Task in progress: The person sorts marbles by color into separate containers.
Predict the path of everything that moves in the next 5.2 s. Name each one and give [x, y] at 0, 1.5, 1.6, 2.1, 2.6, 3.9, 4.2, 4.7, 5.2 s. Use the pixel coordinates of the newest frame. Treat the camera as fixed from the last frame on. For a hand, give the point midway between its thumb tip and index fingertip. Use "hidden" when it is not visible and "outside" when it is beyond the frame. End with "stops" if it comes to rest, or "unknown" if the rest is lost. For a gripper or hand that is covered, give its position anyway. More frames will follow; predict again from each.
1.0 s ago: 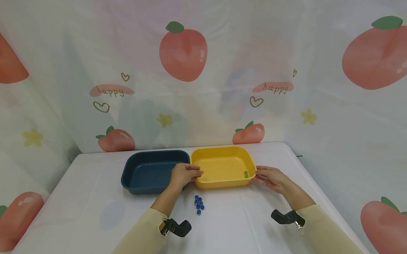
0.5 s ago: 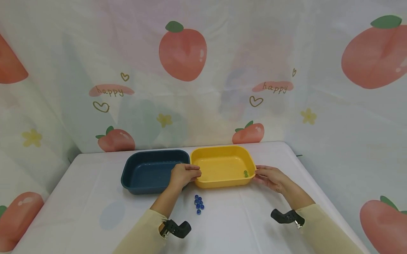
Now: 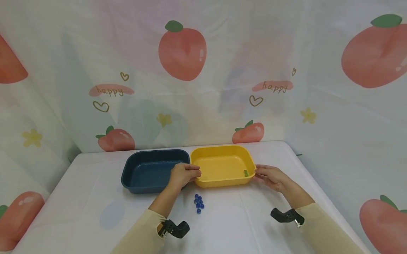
left hand: [207, 171] [189, 173] [187, 173] [173, 172] [158, 172] [123, 171] [123, 172] [129, 173] [131, 173]

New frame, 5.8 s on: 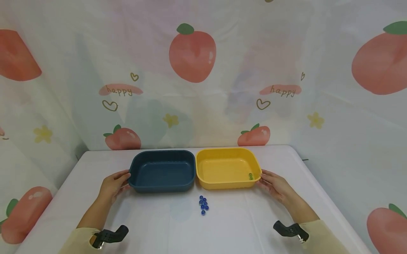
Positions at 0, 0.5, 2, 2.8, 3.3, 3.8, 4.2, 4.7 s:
right hand: [267, 171] [268, 172] [250, 191] [238, 195] [231, 199] [225, 200] [219, 201] [215, 202]

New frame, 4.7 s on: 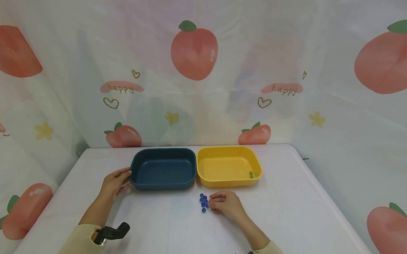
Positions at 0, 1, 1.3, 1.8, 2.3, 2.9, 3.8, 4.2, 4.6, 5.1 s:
right hand: [216, 200] [214, 202] [214, 202] [214, 202] [214, 202] [216, 201] [214, 197] [212, 189] [210, 182] [205, 174]

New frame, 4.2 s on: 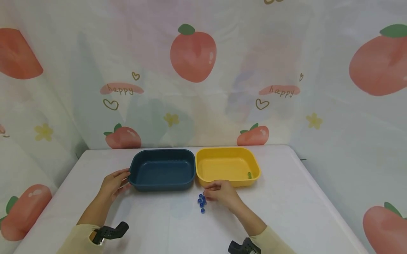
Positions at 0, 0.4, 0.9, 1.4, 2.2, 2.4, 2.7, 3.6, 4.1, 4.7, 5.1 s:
right hand: [211, 190] [209, 182] [204, 175] [200, 172] [196, 171] [196, 172] [197, 173] [209, 186] [212, 192] stops

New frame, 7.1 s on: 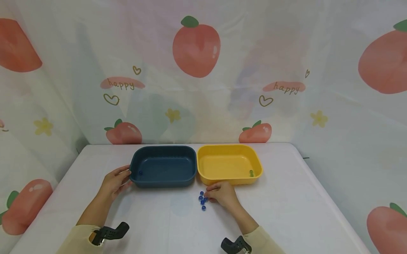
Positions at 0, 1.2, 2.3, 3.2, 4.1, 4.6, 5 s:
blue glass marble: [205, 195] [200, 189] hidden [144, 174] stops
right hand: [212, 192] [208, 184] [198, 170] [197, 169] [203, 177] [211, 185] [213, 189]

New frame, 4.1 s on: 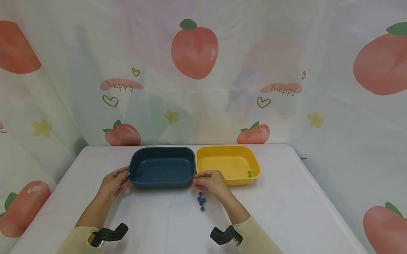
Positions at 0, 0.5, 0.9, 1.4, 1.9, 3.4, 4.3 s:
right hand: [201, 178] [209, 185] [212, 190] [213, 194] stops

